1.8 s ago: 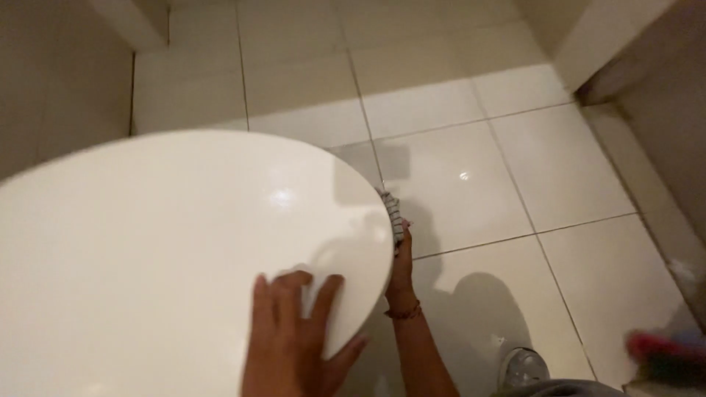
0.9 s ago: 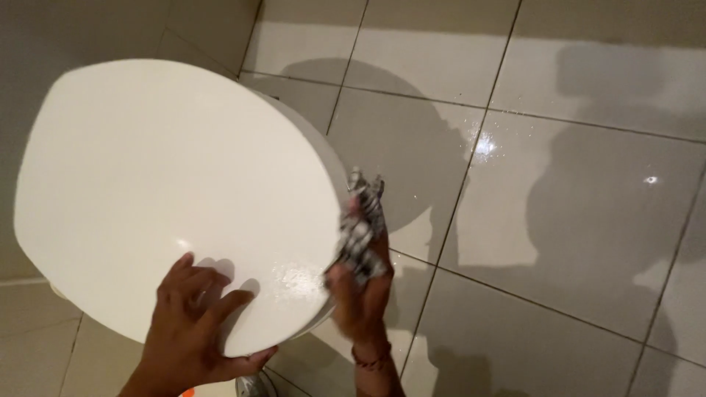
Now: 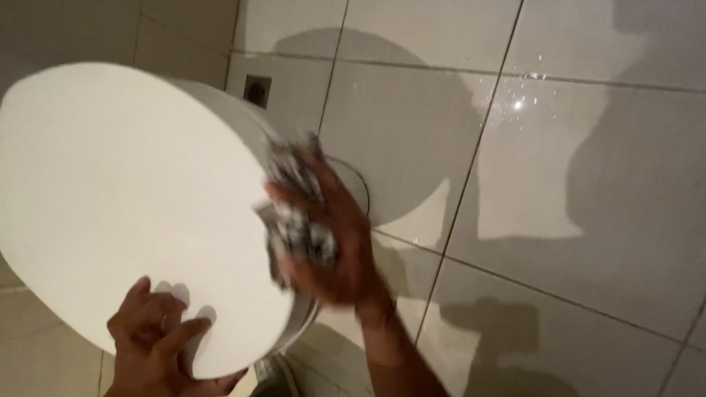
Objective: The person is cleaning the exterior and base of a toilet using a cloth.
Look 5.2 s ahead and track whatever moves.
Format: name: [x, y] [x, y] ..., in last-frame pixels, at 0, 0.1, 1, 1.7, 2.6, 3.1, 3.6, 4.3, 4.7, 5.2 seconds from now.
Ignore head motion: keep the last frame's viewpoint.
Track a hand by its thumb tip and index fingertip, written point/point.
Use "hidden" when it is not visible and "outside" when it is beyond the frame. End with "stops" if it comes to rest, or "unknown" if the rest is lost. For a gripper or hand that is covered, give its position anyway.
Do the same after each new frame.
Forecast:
black and white checkered cloth: [296, 210] [285, 164] hidden [256, 167] outside [35, 113] [36, 63] [48, 110] [20, 120] [205, 118]
left hand: [242, 364]/[200, 317] [239, 361]/[196, 312] outside/[167, 356] outside outside outside outside outside outside outside
right hand: [288, 243]/[286, 189] [297, 194]/[288, 163] [334, 203]/[316, 195] [229, 102]/[232, 131] outside/[15, 186] [21, 159]/[61, 99] [28, 108]/[84, 77] [43, 142]/[106, 118] [24, 165]/[74, 143] [208, 107]/[230, 127]

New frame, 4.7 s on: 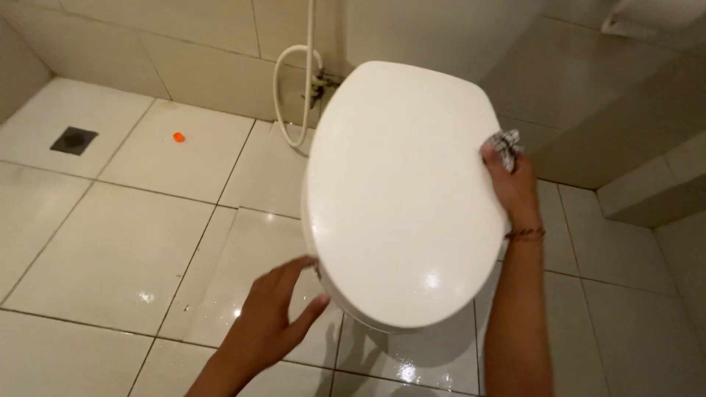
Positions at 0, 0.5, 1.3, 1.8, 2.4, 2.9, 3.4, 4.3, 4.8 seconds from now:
black and white checkered cloth: [505, 147] [493, 205] [475, 203] [458, 168] [448, 263] [417, 213] [414, 261] [393, 234] [393, 213]
left hand: [330, 294]/[315, 256] [412, 305]/[388, 252] [459, 293]/[436, 235] [454, 281]/[440, 238] [434, 237]/[438, 230] [503, 247]/[456, 218] [493, 283]/[454, 238] [485, 300]/[451, 273] [478, 315]/[440, 277]
right hand: [482, 149]/[483, 157] [508, 211]/[486, 215] [481, 207]/[470, 188] [463, 181]/[441, 184] [447, 229]/[444, 215] [408, 231]/[404, 223] [422, 268]/[396, 252] [385, 238]/[387, 229] [385, 230]/[391, 213]

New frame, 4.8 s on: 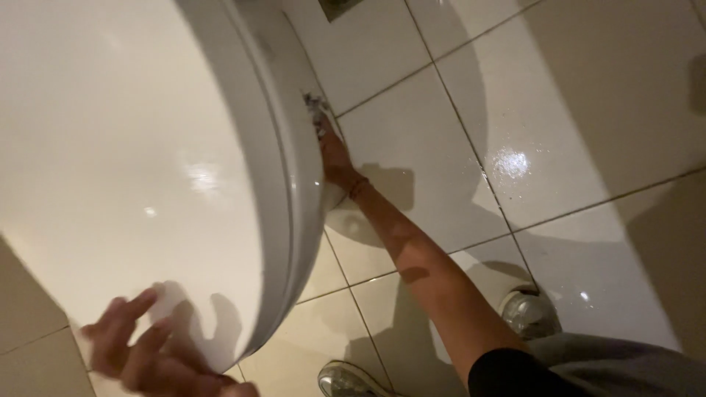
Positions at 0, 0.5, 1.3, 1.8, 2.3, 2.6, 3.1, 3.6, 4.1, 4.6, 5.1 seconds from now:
black and white checkered cloth: [317, 112] hidden hidden outside outside [319, 1] outside outside outside outside [320, 5]
left hand: [230, 380]/[158, 317] [321, 290]/[270, 220] [187, 340]/[113, 271] [92, 293]/outside [73, 324]/[12, 322] outside outside/[34, 291] outside/[32, 290] outside/[30, 281] outside outside/[17, 283]
right hand: [311, 144]/[314, 113] [350, 159]/[299, 150] [239, 89]/[213, 81] outside outside [333, 21]/outside outside [347, 4]/outside outside [252, 51]/outside [316, 110]/outside

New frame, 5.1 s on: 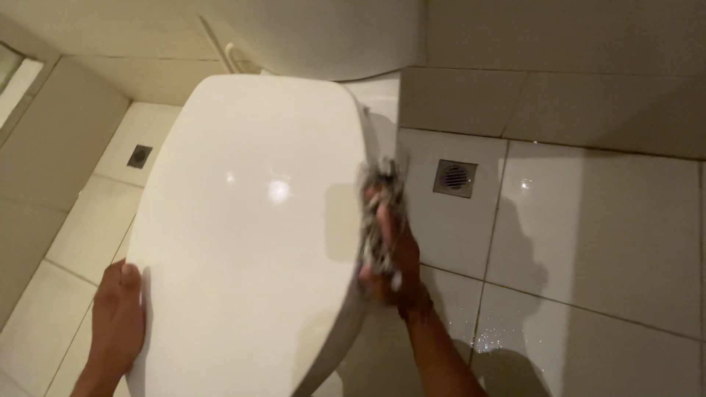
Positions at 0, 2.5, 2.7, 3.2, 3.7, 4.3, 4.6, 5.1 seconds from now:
black and white checkered cloth: [381, 221] [373, 138] [375, 133] [403, 186] [411, 193] [409, 163] [408, 197] [489, 156]
right hand: [359, 263]/[372, 217] [360, 150]/[363, 128] [373, 149]/[368, 134] [398, 180]/[400, 161] [401, 201]/[402, 194] [402, 170]/[403, 161] [400, 203]/[397, 200] [518, 162]/[482, 143]

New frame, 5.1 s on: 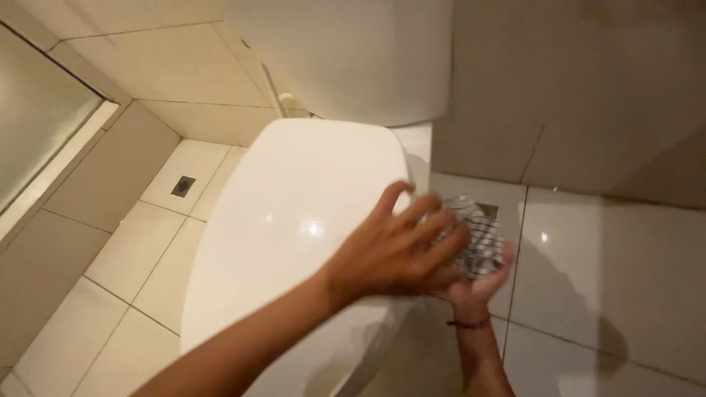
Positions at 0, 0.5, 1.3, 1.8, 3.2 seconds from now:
black and white checkered cloth: [469, 237] [439, 301] outside outside [136, 253]
left hand: [461, 276]/[455, 234] [106, 339]/[76, 299] outside outside [138, 272]/[145, 263]
right hand: [508, 244]/[474, 217] outside/[487, 232] outside outside/[9, 280] [136, 249]/[140, 250]

